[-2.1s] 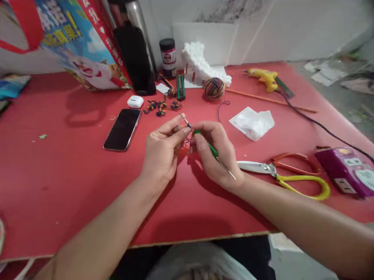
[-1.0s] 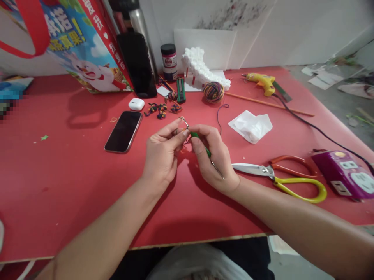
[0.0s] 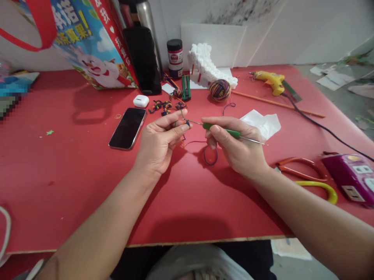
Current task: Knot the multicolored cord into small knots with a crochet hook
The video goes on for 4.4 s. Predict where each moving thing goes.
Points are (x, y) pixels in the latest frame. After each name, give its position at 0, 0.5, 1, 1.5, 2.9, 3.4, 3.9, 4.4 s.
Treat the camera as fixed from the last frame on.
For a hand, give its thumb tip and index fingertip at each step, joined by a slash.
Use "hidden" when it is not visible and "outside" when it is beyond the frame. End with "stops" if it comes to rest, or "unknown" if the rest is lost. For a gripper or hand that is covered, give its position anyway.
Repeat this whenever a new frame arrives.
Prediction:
green-handled crochet hook: (223, 131) (230, 129) (233, 130) (227, 134) (224, 138) (217, 147) (221, 148) (216, 149)
multicolored cord: (188, 124) (187, 128) (188, 132) (189, 126) (192, 127) (193, 127) stops
left hand: (196, 126)/(187, 112) (193, 132)/(190, 115) (195, 137)/(191, 120) (196, 129)/(189, 110) (199, 131)/(192, 110) (202, 129)/(192, 110) (203, 132)/(195, 109) (207, 128)/(196, 110)
right hand: (209, 128)/(204, 122) (214, 126)/(209, 123) (218, 127)/(211, 125) (214, 129)/(205, 123) (214, 129)/(203, 127) (205, 143)/(198, 130) (207, 145)/(199, 131) (203, 149)/(197, 133)

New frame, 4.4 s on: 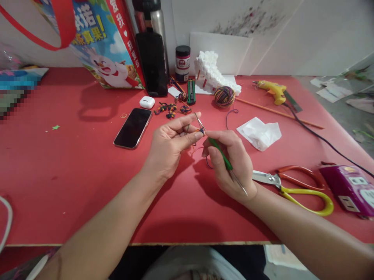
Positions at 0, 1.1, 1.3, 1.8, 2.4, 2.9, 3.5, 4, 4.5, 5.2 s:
green-handled crochet hook: (221, 153) (245, 142) (247, 142) (246, 141) (246, 142) (241, 147) (224, 160) (217, 164) (217, 162) (227, 151)
multicolored cord: (202, 131) (203, 139) (203, 139) (203, 137) (201, 137) (199, 139) (196, 140) (193, 135) stops
left hand: (214, 132)/(203, 115) (210, 141)/(210, 118) (209, 140)/(209, 118) (205, 140)/(207, 118) (201, 140)/(206, 117) (194, 139)/(209, 123) (193, 140)/(206, 124) (189, 135)/(201, 117) (191, 135)/(204, 115) (194, 133)/(206, 114)
right hand: (208, 152)/(203, 136) (234, 127)/(221, 139) (237, 127)/(222, 141) (235, 127)/(222, 136) (233, 128)/(221, 138) (225, 133)/(216, 144) (206, 147)/(203, 155) (201, 155)/(195, 157) (199, 154)/(195, 156) (210, 140)/(208, 148)

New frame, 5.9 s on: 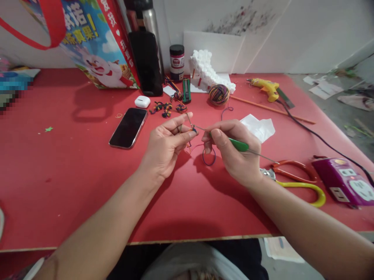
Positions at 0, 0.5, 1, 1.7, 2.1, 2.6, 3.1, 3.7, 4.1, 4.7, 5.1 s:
green-handled crochet hook: (229, 141) (232, 134) (231, 136) (241, 134) (229, 144) (252, 124) (242, 129) (238, 131) (232, 133) (237, 132) (236, 132)
left hand: (203, 135)/(193, 116) (199, 133)/(193, 116) (192, 133)/(192, 116) (195, 133)/(190, 117) (193, 132)/(186, 118) (199, 133)/(192, 118) (204, 137)/(198, 120) (204, 138)/(198, 121) (200, 138)/(197, 117) (196, 138)/(198, 115) (196, 138)/(199, 116)
right hand: (211, 131)/(207, 136) (211, 129)/(211, 128) (211, 122)/(210, 130) (225, 106)/(225, 147) (210, 126)/(203, 119) (256, 87)/(213, 120) (234, 103)/(217, 129) (229, 105)/(216, 131) (211, 129)/(211, 131) (215, 128)/(215, 131) (217, 130)/(214, 131)

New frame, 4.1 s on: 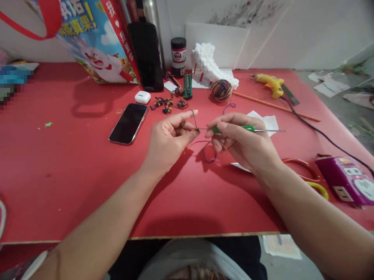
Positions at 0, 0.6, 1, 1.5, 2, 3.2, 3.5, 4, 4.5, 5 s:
green-handled crochet hook: (234, 129) (240, 128) (239, 128) (237, 133) (217, 155) (233, 140) (232, 139) (220, 155) (215, 157) (225, 144)
left hand: (201, 134)/(199, 113) (197, 134)/(199, 110) (197, 134)/(200, 111) (193, 136)/(200, 113) (190, 134)/(196, 113) (193, 131)/(198, 108) (189, 132)/(198, 109) (191, 133)/(208, 116) (188, 132)/(192, 109) (195, 131)/(193, 112)
right hand: (213, 125)/(213, 127) (217, 124)/(217, 128) (219, 126)/(216, 127) (213, 127)/(212, 132) (204, 146)/(192, 147) (212, 130)/(208, 135) (211, 131)/(208, 136) (206, 146)/(196, 148) (201, 146)/(191, 144) (207, 135)/(200, 136)

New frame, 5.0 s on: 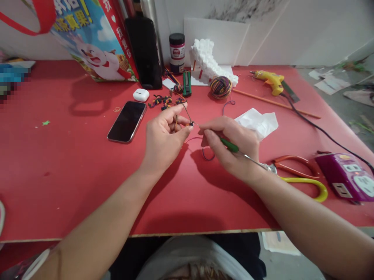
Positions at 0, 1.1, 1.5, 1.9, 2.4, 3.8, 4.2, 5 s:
green-handled crochet hook: (223, 142) (234, 134) (231, 138) (216, 160) (211, 159) (218, 145) (229, 134) (232, 136)
multicolored cord: (191, 124) (193, 129) (193, 130) (195, 134) (187, 129) (192, 121) stops
left hand: (194, 128)/(191, 110) (190, 131)/(196, 109) (185, 132)/(202, 112) (189, 133)/(204, 116) (182, 131)/(196, 112) (191, 123)/(187, 102) (191, 124)/(188, 103) (188, 124)/(185, 104)
right hand: (206, 133)/(198, 133) (212, 126)/(211, 131) (210, 131)/(207, 138) (202, 146)/(195, 151) (198, 147)/(188, 149) (202, 139)/(193, 135) (209, 126)/(205, 129) (210, 126)/(207, 132)

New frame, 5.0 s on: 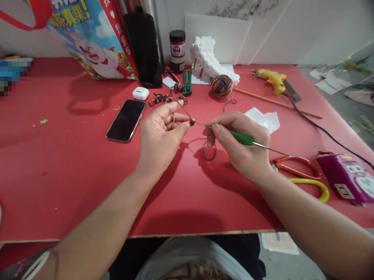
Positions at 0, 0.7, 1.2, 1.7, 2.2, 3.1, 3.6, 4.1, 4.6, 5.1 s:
green-handled crochet hook: (234, 136) (230, 138) (231, 136) (228, 140) (234, 136) (234, 137) (228, 140) (220, 146) (236, 132) (241, 125)
multicolored cord: (192, 122) (191, 122) (192, 123) (193, 123) (195, 123) (193, 124) (192, 124) (192, 122) (194, 125) (199, 128)
left hand: (188, 124)/(186, 103) (188, 122)/(185, 102) (188, 124)/(189, 104) (195, 124)/(188, 106) (199, 126)/(189, 107) (192, 124)/(187, 103) (190, 127)/(195, 104) (197, 123)/(187, 111) (196, 126)/(190, 109) (202, 128)/(195, 110)
right hand: (212, 125)/(208, 131) (209, 128)/(204, 131) (209, 127)/(206, 132) (209, 132)/(202, 135) (212, 126)/(209, 130) (210, 127)/(208, 133) (208, 130)/(203, 135) (204, 140)/(193, 138) (213, 123)/(212, 130) (218, 118)/(220, 124)

